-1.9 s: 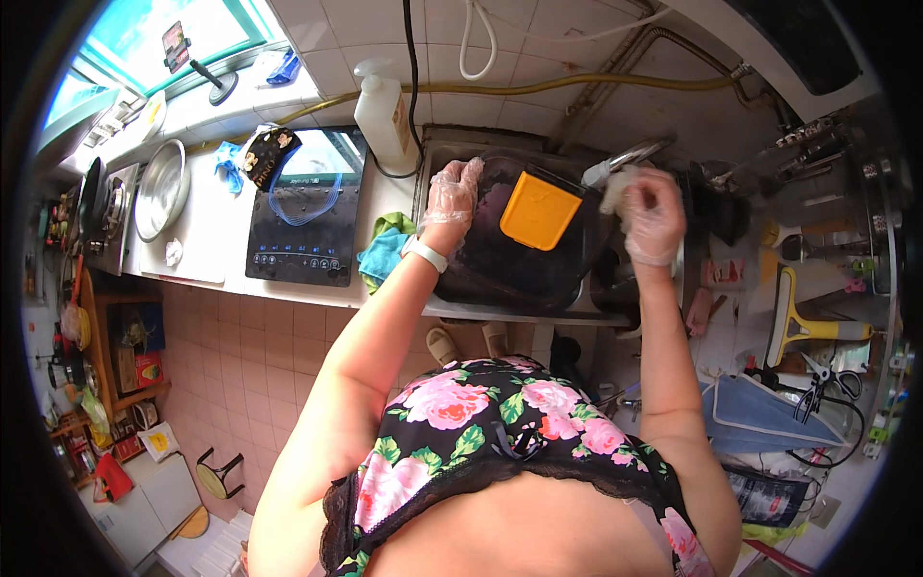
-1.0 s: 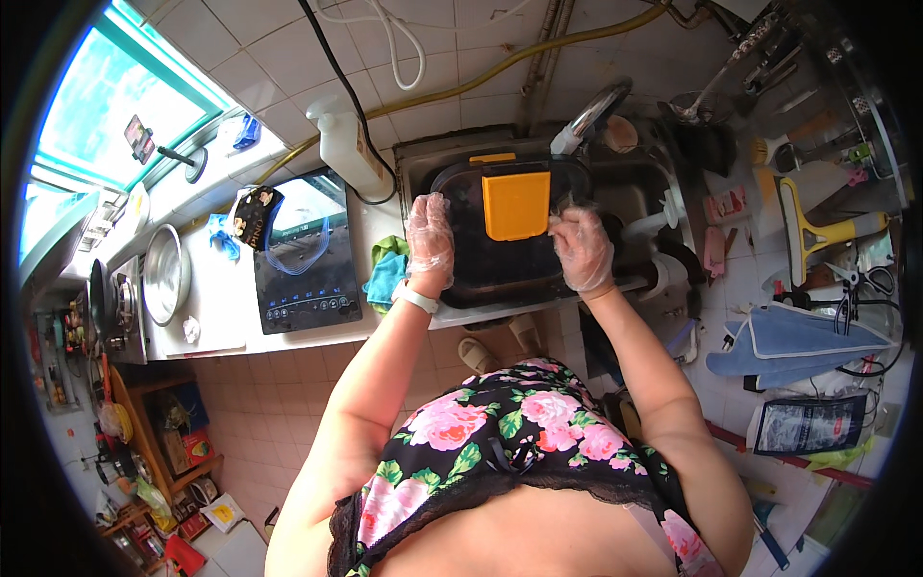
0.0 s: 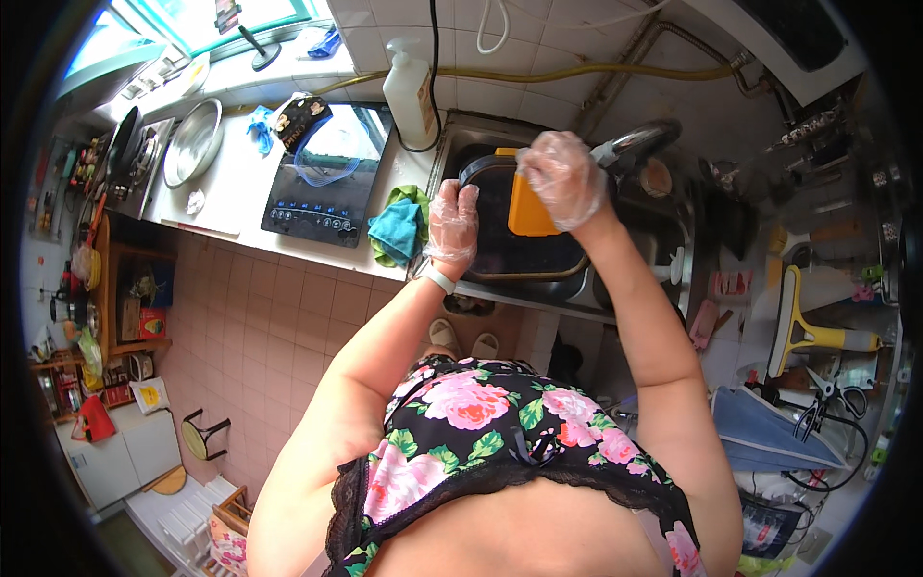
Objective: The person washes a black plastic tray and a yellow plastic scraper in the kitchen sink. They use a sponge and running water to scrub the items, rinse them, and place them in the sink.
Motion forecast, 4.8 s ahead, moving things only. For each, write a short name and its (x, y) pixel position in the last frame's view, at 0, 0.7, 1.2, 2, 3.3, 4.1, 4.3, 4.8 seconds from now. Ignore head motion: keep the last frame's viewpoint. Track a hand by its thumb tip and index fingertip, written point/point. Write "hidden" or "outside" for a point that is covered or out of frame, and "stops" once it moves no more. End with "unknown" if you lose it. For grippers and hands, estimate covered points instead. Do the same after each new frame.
translucent lid with yellow flap and rim: (519, 216) (543, 216) (515, 214) (540, 216) (543, 215) (550, 256) (581, 264) (609, 283)
pale grey dishcloth: (526, 163) (559, 202) (577, 225) (497, 241) (505, 245) (588, 281) hidden hidden
left hand: (472, 187)/(464, 190) (477, 199)/(478, 180) (480, 192)/(478, 165) (509, 212)/(545, 150) (500, 212)/(540, 148) (507, 256)/(510, 245) (542, 298)/(535, 286) (575, 352)/(611, 317)
right hand: (538, 167)/(539, 165) (467, 176)/(464, 165) (586, 223)/(592, 216) (522, 228)/(519, 229) (520, 238)/(523, 226) (594, 269)/(600, 257) (612, 254)/(612, 244) (654, 257)/(636, 243)

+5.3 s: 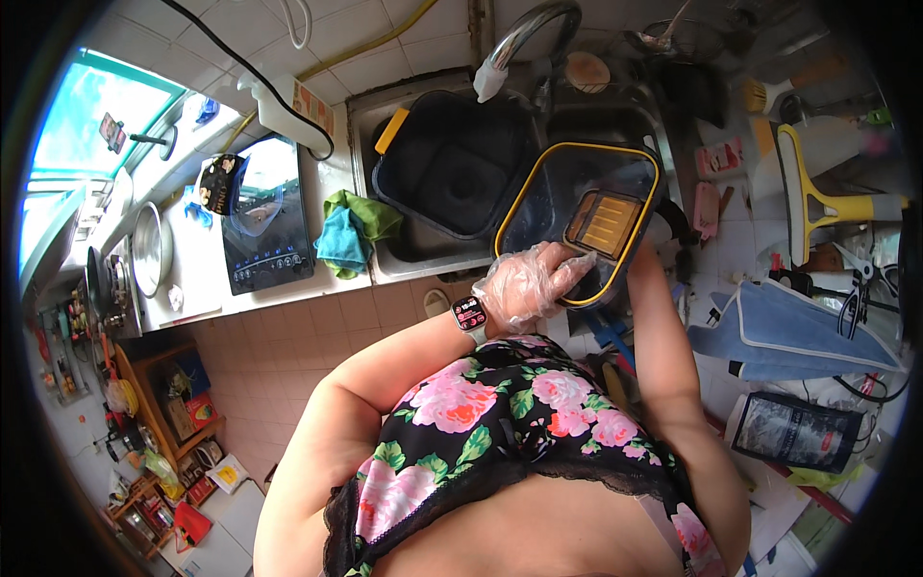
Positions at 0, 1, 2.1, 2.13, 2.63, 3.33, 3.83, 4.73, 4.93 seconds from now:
translucent lid with yellow flap and rim: (580, 219) (583, 221) (497, 156) (496, 155) (498, 156) (563, 196) (599, 204) (625, 223) (606, 216)
dark ribbed plastic container with yellow latch: (454, 163) (454, 163) (454, 163) (454, 163) (454, 163) (454, 163) (466, 170) (479, 179) (462, 187)
left hand: (557, 303)/(592, 258) (566, 286)/(600, 260) (447, 137)/(456, 96) (446, 136)/(455, 95) (450, 142)/(457, 104) (393, 168)/(363, 144) (410, 195)/(406, 183) (415, 196)/(401, 192) (377, 217)/(361, 213)
right hand: (628, 190)/(598, 183) (619, 202)/(584, 187) (502, 154)/(493, 160) (501, 153)/(494, 160) (507, 157)/(493, 156) (606, 169)/(578, 173) (654, 209)/(648, 200) (680, 238)/(674, 236) (663, 227)/(653, 222)

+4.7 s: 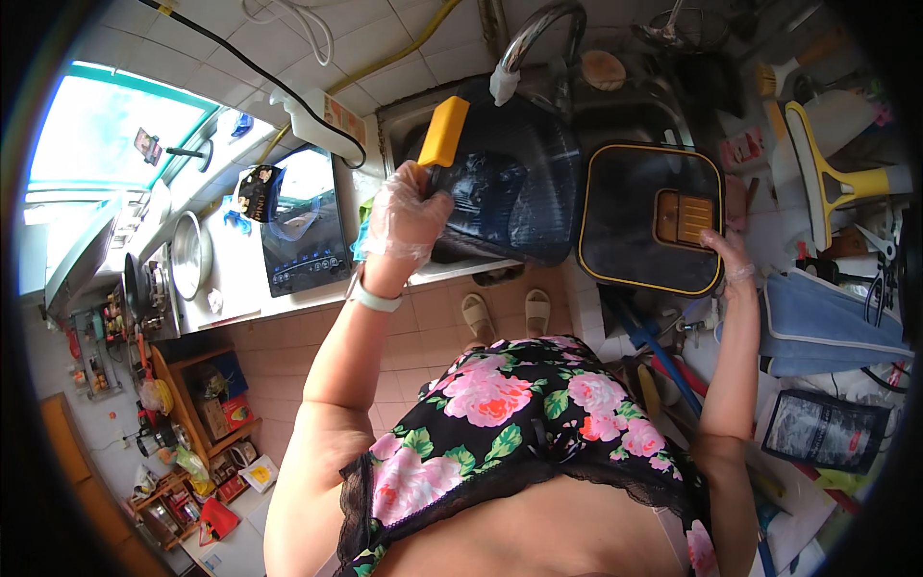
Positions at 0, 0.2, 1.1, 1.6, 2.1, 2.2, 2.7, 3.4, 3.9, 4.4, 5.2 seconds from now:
translucent lid with yellow flap and rim: (650, 218) (634, 212) (477, 185) (467, 191) (478, 176) (478, 175) (483, 175) (481, 186) (461, 208) (467, 199) (433, 237)
dark ribbed plastic container with yellow latch: (498, 176) (476, 183) (318, 195) (324, 192) (329, 185) (334, 183) (346, 176) (359, 163) (356, 160) (342, 181) (332, 197)
left hand: (442, 197)/(429, 193) (406, 217)/(391, 213) (240, 257)/(234, 251) (281, 248)/(267, 241) (327, 217)/(315, 210) (333, 214)/(321, 208) (359, 209)/(348, 203) (375, 200)/(364, 196) (380, 205)/(369, 204) (416, 226)/(404, 220) (424, 223)/(416, 223)
right hand: (705, 231)/(700, 229) (687, 220)/(678, 216) (527, 187)/(528, 198) (505, 190)/(519, 198) (516, 171)/(539, 174) (516, 169)/(538, 174) (520, 158)/(539, 169) (519, 168)/(529, 182) (488, 171)/(492, 174) (461, 242)/(463, 241) (469, 151)/(470, 140)

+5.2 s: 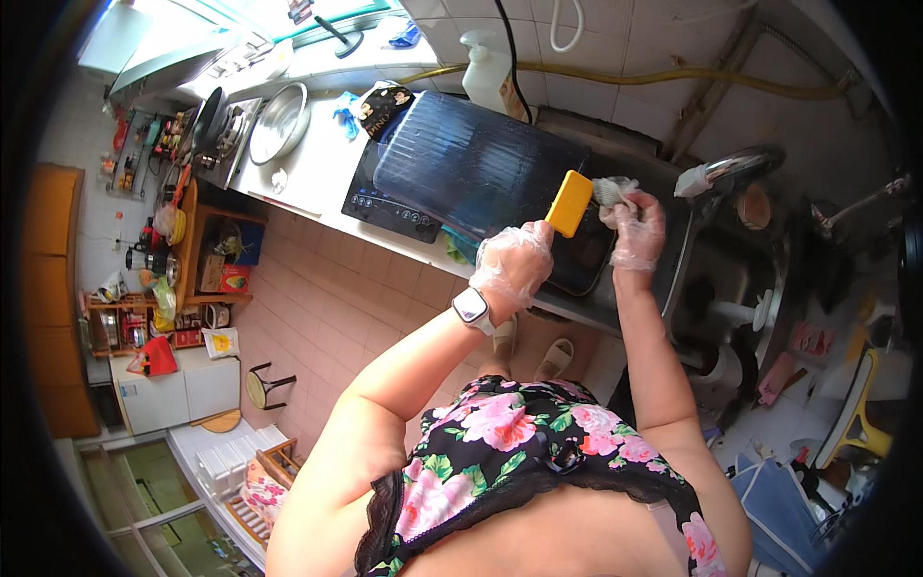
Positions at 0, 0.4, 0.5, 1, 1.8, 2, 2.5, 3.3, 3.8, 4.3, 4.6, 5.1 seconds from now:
dark ribbed plastic container with yellow latch: (479, 170) (469, 161) (464, 162) (483, 178) (492, 162) (489, 164) (507, 173) (509, 178) (506, 209) (529, 182) (534, 179) (501, 196)
pale grey dishcloth: (613, 193) (552, 184) (532, 185) (449, 131) (494, 198) (575, 187) (608, 156) (566, 224) (589, 189) (583, 203) (580, 212) (574, 227)
left hand: (542, 245)/(537, 241) (553, 249)/(545, 237) (555, 253)/(548, 243) (538, 281)/(553, 262) (521, 268)/(532, 255) (490, 205)/(497, 182) (481, 156)/(481, 117) (484, 145)/(476, 109) (448, 151)/(441, 117) (488, 131)/(475, 84) (487, 126)/(477, 82) (415, 193)/(393, 151)
right hand: (615, 206)/(623, 197) (556, 188)/(543, 169) (532, 186)/(517, 169) (447, 123)/(447, 105) (517, 187)/(511, 167) (592, 196)/(596, 178) (612, 157)/(610, 151) (570, 224)/(571, 223) (601, 150)/(590, 164) (626, 139)/(624, 148) (626, 180)/(626, 176) (573, 222)/(578, 221)

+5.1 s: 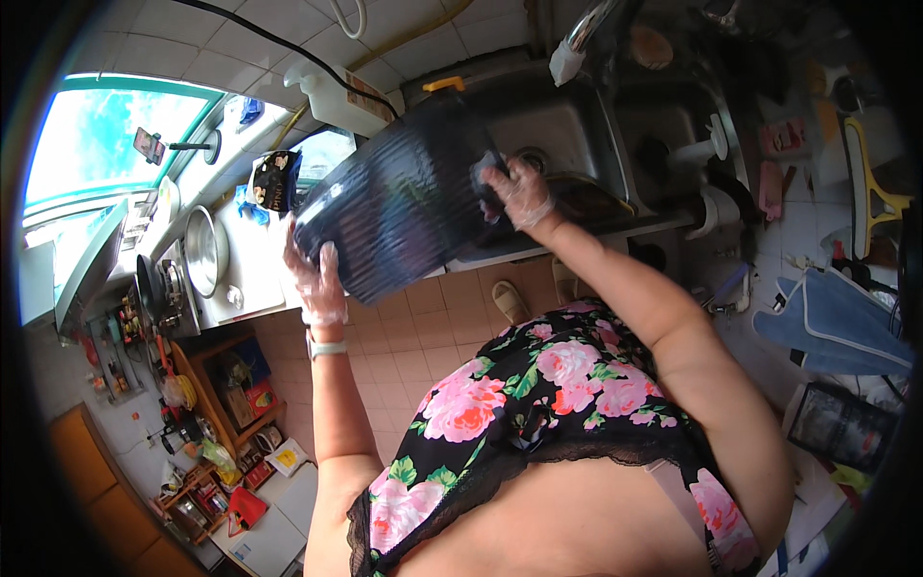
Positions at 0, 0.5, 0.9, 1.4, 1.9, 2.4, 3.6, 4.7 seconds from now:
dark ribbed plastic container with yellow latch: (404, 195) (376, 193) (423, 189) (465, 183) (473, 176) (430, 186) (342, 209) (337, 196)
pale grey dishcloth: (487, 176) (472, 175) (523, 169) (558, 174) (573, 171) (518, 185) (435, 222) (448, 218)
teal cloth: hidden hidden hidden hidden (366, 244) (283, 212) hidden hidden
green cloth: hidden hidden hidden hidden (405, 263) (356, 225) hidden (289, 217)
left hand: (331, 243)/(291, 221) (326, 264)/(285, 241) (357, 273)/(345, 258) (425, 237)/(413, 229) (375, 253)/(364, 234) (350, 230)/(315, 211) (250, 250)/(270, 227) (288, 267)/(267, 253)
right hand: (482, 173)/(489, 168) (462, 182)/(473, 174) (514, 182)/(522, 163) (550, 176)/(555, 169) (561, 174)/(570, 163) (505, 191)/(519, 178) (409, 240)/(430, 231) (428, 247)/(448, 217)

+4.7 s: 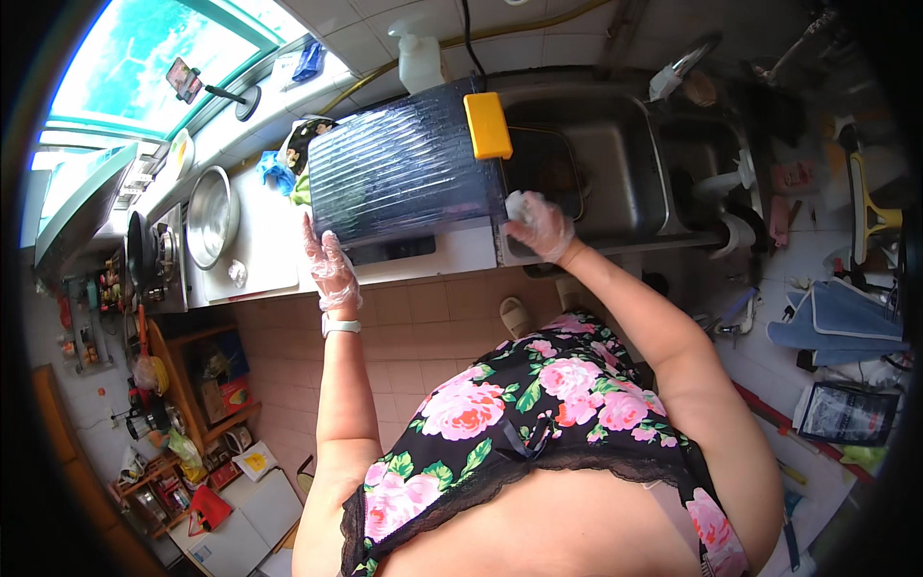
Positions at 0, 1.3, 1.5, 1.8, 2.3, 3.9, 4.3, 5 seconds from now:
dark ribbed plastic container with yellow latch: (404, 166) (571, 172) stops
pale grey dishcloth: (518, 208) (674, 171) (666, 170) (651, 155) (612, 135) (535, 79) (544, 45) (551, 92)
left hand: (329, 235)/(304, 216) (581, 199)/(578, 173) (651, 205)/(646, 169) (663, 170)/(645, 143) (590, 133)/(590, 130) (512, 100)/(512, 99) (527, 57)/(529, 52) (502, 110)/(488, 94)
right hand: (496, 232)/(513, 209) (689, 156)/(675, 158) (684, 159)/(672, 155) (665, 145)/(643, 144) (639, 143)/(640, 144) (554, 85)/(530, 75) (561, 51)/(536, 36) (547, 81)/(539, 72)

